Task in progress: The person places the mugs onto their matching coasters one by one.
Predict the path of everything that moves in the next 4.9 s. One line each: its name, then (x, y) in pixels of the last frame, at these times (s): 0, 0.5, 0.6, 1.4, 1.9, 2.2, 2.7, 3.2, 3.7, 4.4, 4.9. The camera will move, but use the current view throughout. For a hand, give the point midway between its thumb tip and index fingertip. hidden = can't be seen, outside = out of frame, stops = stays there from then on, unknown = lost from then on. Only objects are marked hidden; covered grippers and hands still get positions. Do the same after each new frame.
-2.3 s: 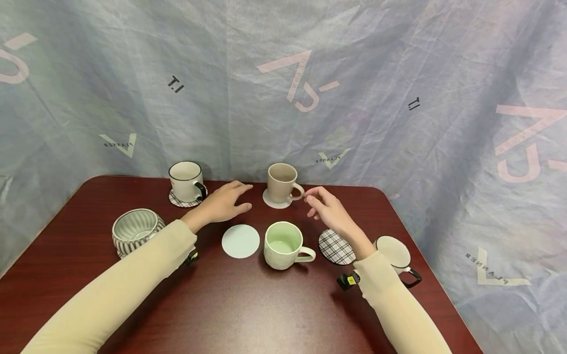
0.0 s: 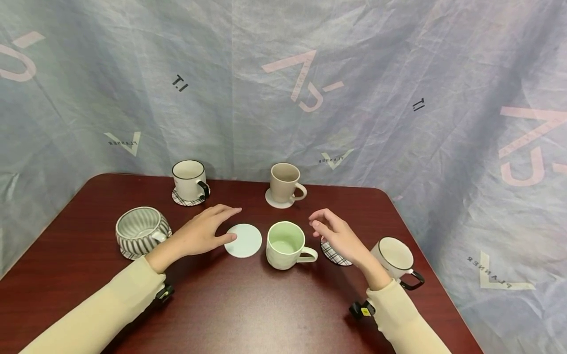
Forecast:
left hand: (239, 222) (236, 228) (235, 230) (232, 236) stops
right hand: (312, 222) (313, 226) (313, 227) (313, 231) (314, 233) (314, 234) (313, 236) (313, 239) (312, 245) (310, 247) (309, 249)

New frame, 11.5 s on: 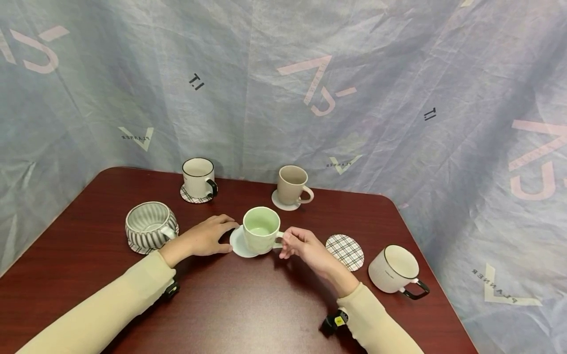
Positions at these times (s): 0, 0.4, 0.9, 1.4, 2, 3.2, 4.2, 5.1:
light green mug: (261, 230) (256, 229) (252, 229) stops
right hand: (284, 241) (279, 241) (274, 240) (272, 241) (272, 240) (271, 240) (288, 236) (338, 234)

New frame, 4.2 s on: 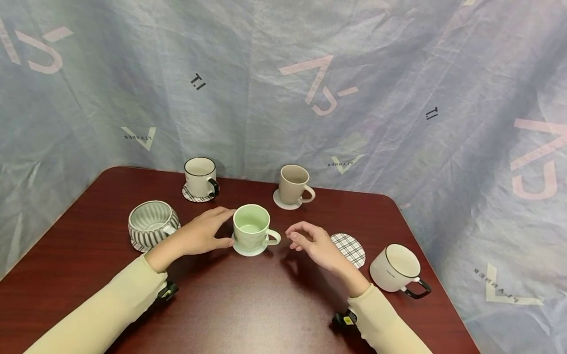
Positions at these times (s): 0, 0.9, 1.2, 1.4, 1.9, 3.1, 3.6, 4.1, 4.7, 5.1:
left hand: (235, 226) (262, 222) (281, 227) (289, 228) (306, 235) (329, 242) (331, 243) (335, 245) stops
right hand: (289, 235) (339, 233) (352, 235) (361, 237) (384, 238) (423, 249) (425, 255) (423, 260) (422, 264) (421, 266)

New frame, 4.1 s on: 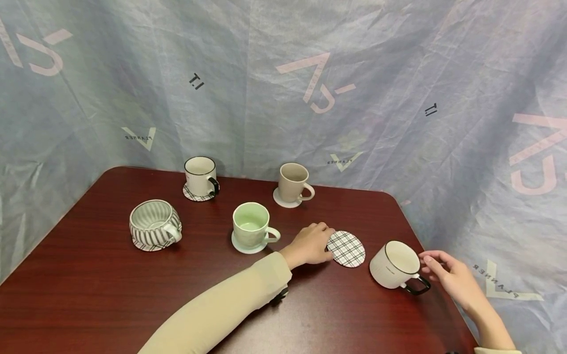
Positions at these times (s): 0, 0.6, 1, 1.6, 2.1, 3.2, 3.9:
right hand: (423, 257) (422, 261) (420, 263) (420, 267) (419, 274) (422, 285) (423, 283)

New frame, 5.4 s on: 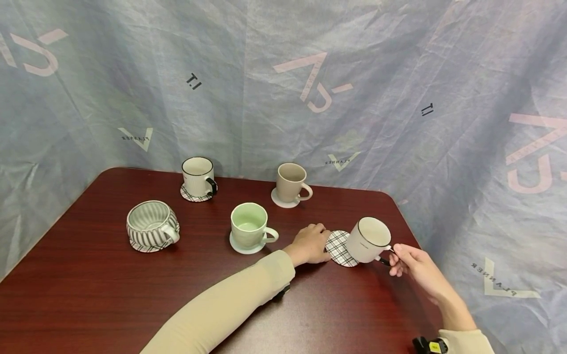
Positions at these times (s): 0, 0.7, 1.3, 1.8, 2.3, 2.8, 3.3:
white mug with black rim and handle: (369, 240) (355, 237) (352, 236) (352, 236) (352, 236) (352, 236) hidden
right hand: (395, 256) (380, 251) (376, 249) stops

